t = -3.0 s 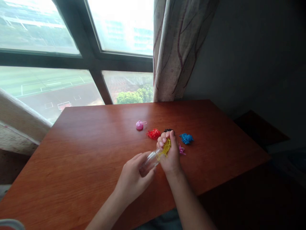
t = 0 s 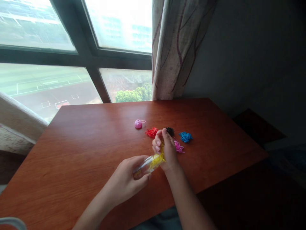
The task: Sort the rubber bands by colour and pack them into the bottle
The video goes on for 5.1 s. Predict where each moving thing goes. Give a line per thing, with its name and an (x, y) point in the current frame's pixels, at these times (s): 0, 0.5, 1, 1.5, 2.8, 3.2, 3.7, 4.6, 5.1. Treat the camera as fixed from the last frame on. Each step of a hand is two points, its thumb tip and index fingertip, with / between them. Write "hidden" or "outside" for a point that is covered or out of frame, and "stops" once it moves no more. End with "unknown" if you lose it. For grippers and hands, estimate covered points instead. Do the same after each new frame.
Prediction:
clear small bottle: (147, 166) (148, 161) (148, 158) (146, 158) stops
bunch of yellow rubber bands: (157, 160) (159, 149) (157, 151) (154, 153) (155, 154) (154, 157) (155, 155) (144, 166) (142, 166)
left hand: (150, 173)/(152, 167) (153, 166)/(155, 162) (152, 165)/(155, 159) (149, 164)/(153, 156) (151, 165)/(154, 158) (150, 169)/(154, 163) (151, 167)/(154, 160) (153, 168)/(156, 156) (151, 166)/(154, 156)
right hand: (164, 129)/(158, 135) (171, 131)/(162, 137) (161, 143)/(164, 133) (158, 146)/(162, 139) (157, 143)/(161, 139) (163, 132)/(155, 134) (165, 130)/(162, 132) (171, 123)/(169, 125) (165, 130)/(162, 119)

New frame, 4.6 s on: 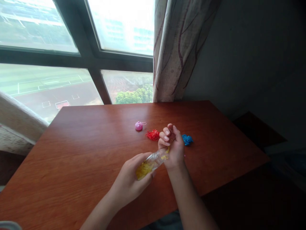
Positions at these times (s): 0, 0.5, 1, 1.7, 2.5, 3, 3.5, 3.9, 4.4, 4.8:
clear small bottle: (150, 164) (148, 164) (146, 161) (131, 152) (133, 153) (141, 158) (142, 160) (132, 152) (138, 155) (141, 158)
bunch of yellow rubber bands: (144, 170) (143, 169) (140, 167) (127, 158) (129, 160) (135, 164) (136, 165) (136, 160) (137, 159) (138, 162)
single yellow rubber band: hidden hidden hidden (147, 172) (154, 156) (158, 146) hidden hidden hidden hidden
left hand: (153, 172)/(156, 160) (151, 170)/(155, 159) (152, 167)/(153, 153) (139, 157)/(136, 146) (141, 158)/(138, 148) (145, 163)/(146, 151) (145, 164)/(147, 152) (140, 157)/(140, 144) (144, 161)/(144, 149) (147, 162)/(148, 153)
right hand: (172, 126)/(170, 128) (166, 133)/(164, 122) (164, 139)/(151, 129) (166, 155)/(161, 155) (155, 172)/(149, 174) (158, 149)/(158, 146) (156, 154)/(150, 154) (163, 150)/(155, 148) (174, 143)/(171, 141) (184, 143)/(178, 141)

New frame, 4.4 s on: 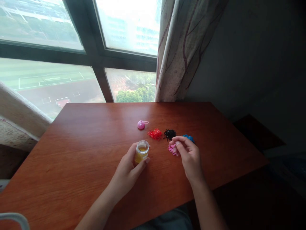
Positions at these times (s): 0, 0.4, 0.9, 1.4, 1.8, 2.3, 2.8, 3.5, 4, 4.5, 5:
clear small bottle: (142, 153) (144, 155) (146, 157) (147, 158) (147, 159) (148, 159) (152, 158) stops
bunch of yellow rubber bands: (140, 156) (141, 159) (142, 161) (143, 162) (143, 163) (144, 163) (147, 163) (146, 161) (146, 162) (145, 162) (144, 164)
bunch of pink rubber bands: (173, 149) (173, 149) (174, 146) (173, 146) (174, 145) (176, 143) (178, 141) (173, 140) (171, 140) (170, 140) (170, 138)
left hand: (147, 158)/(146, 147) (150, 160)/(151, 150) (152, 162)/(152, 152) (153, 163)/(153, 153) (153, 164)/(154, 154) (154, 164)/(154, 153) (157, 163)/(158, 153) (157, 161)/(159, 147) (156, 162)/(158, 147) (156, 161)/(158, 148) (155, 163)/(156, 151)
right hand: (177, 142)/(173, 140) (186, 143)/(180, 141) (166, 144)/(176, 139) (172, 143)/(173, 145) (172, 143)/(173, 146) unknown

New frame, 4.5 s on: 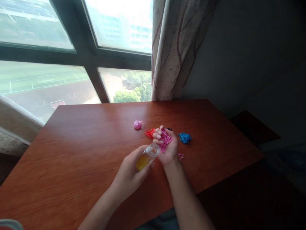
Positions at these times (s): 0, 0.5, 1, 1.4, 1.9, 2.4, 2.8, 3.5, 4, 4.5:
bunch of yellow rubber bands: (142, 163) (141, 165) (140, 167) (140, 169) (140, 167) (140, 168) (139, 169) (139, 169) (137, 172) (139, 173)
bunch of pink rubber bands: (165, 140) (165, 137) (164, 140) (163, 140) (159, 140) (161, 142) (158, 145) (160, 146) (160, 151) (161, 149)
left hand: (153, 162)/(154, 148) (152, 163)/(153, 151) (149, 164)/(152, 152) (149, 164)/(153, 153) (147, 162)/(150, 152) (148, 163)/(151, 151) (147, 165)/(151, 155) (147, 165)/(150, 158) (147, 170)/(150, 165) (146, 170)/(152, 157)
right hand: (165, 129)/(164, 129) (167, 124)/(167, 127) (171, 117)/(168, 127) (172, 120)/(165, 132) (164, 124)/(160, 132) (165, 126)/(162, 132) (162, 128)/(157, 132) (165, 127)/(163, 129) (166, 126)/(164, 129) (168, 127)/(168, 130)

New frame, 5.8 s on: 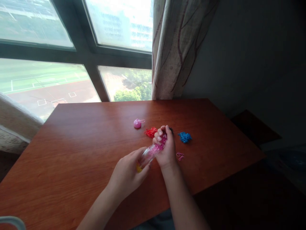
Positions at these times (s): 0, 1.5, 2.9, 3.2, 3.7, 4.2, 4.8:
bunch of pink rubber bands: (158, 146) (153, 150) (152, 155) (151, 153) (149, 151) (149, 152) (146, 154)
left hand: (147, 164)/(150, 159) (148, 162)/(150, 156) (147, 168)/(150, 162) (147, 165)/(150, 155) (147, 162)/(149, 151) (147, 162)/(150, 153) (146, 162)/(149, 150)
right hand: (166, 126)/(162, 130) (158, 141)/(159, 133) (164, 128)/(162, 128) (160, 133)/(156, 131) (159, 135)/(156, 132) (159, 133)/(156, 125) (153, 146)/(153, 130)

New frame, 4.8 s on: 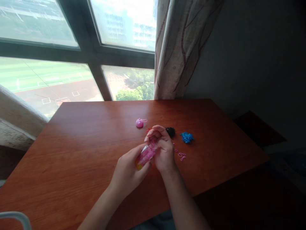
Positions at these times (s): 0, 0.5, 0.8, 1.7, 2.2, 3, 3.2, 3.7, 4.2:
clear small bottle: (146, 156) (148, 155) (149, 157) (142, 155) (136, 151) (144, 156) stops
bunch of yellow rubber bands: (139, 166) (140, 167) (140, 168) (135, 162) (130, 160) (137, 166) stops
bunch of pink rubber bands: (149, 153) (150, 153) (150, 155) (144, 152) (137, 151) (143, 157) stops
left hand: (148, 161)/(151, 149) (148, 161)/(151, 148) (148, 163)/(151, 148) (148, 159)/(148, 147) (144, 155)/(142, 144) (149, 160)/(149, 149) stops
right hand: (155, 145)/(156, 129) (161, 135)/(155, 130) (166, 131)/(150, 129) (159, 132)/(156, 130) (152, 152)/(153, 149) (183, 152)/(170, 146) (188, 155)/(178, 149) (185, 157)/(182, 159) (182, 156)/(180, 159)

